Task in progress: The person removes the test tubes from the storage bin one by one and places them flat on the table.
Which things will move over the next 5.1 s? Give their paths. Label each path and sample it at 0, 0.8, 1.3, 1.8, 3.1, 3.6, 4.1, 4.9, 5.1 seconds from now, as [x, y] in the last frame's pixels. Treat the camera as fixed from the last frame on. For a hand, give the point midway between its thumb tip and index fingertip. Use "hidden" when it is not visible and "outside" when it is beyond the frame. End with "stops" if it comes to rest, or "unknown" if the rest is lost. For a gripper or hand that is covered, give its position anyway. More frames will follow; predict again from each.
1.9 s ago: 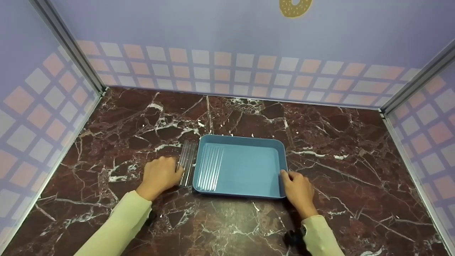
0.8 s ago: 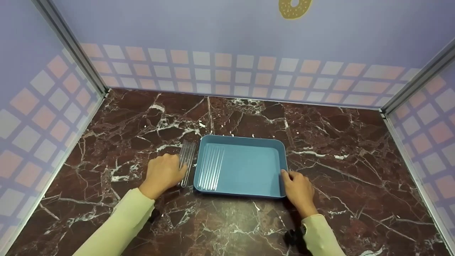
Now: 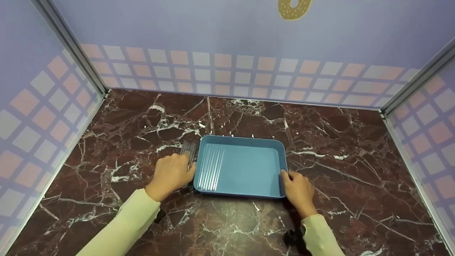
left hand: [188, 160] [195, 163] [199, 166] [198, 166] [204, 167] stops

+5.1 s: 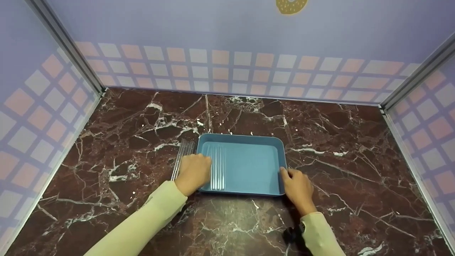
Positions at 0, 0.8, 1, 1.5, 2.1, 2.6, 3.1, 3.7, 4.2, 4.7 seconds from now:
bunch of clear test tubes: [205, 164] [205, 164] [205, 164] [204, 163] [202, 162] [200, 161] [197, 160] [194, 157] [191, 156] [187, 156]
left hand: [201, 166] [201, 165] [200, 165] [201, 165] [199, 163] [196, 162] [194, 161] [189, 160] [185, 159] [183, 159]

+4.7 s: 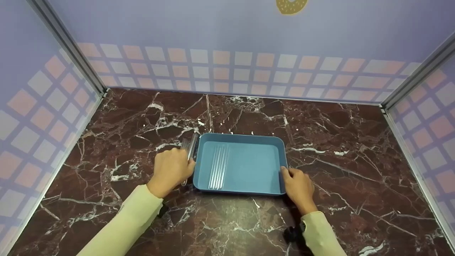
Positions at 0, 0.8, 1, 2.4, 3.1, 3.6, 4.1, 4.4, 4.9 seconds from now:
bunch of clear test tubes: [188, 155] [182, 157] [181, 158] [178, 160] stops
left hand: [184, 159] [178, 159] [176, 159] [169, 159] [169, 159] [170, 159] [171, 158] [172, 157] [176, 157]

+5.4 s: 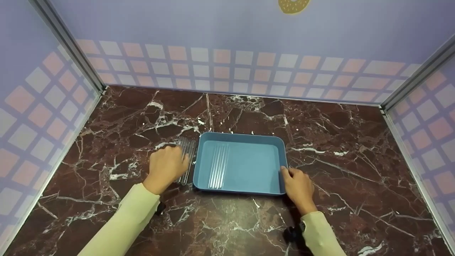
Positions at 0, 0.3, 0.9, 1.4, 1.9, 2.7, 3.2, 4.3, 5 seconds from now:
left hand: [180, 156] [182, 155] [187, 154] [190, 155] [193, 155] [200, 159] [203, 160] [207, 162] [209, 164]

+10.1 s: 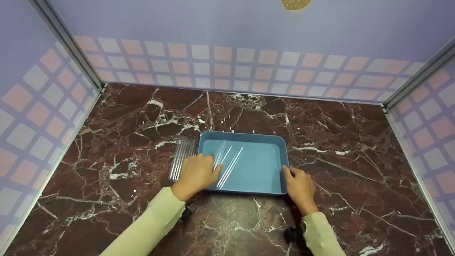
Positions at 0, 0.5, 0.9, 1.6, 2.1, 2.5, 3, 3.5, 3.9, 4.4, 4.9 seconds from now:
bunch of clear test tubes: [216, 161] [212, 159] [206, 158] [200, 158] [197, 158] [194, 158] [189, 157] [187, 158] [185, 158] [182, 158] [179, 157]
left hand: [213, 166] [208, 165] [202, 166] [197, 165] [194, 164] [191, 164] [186, 164] [183, 163] [181, 161] [179, 161] [177, 158]

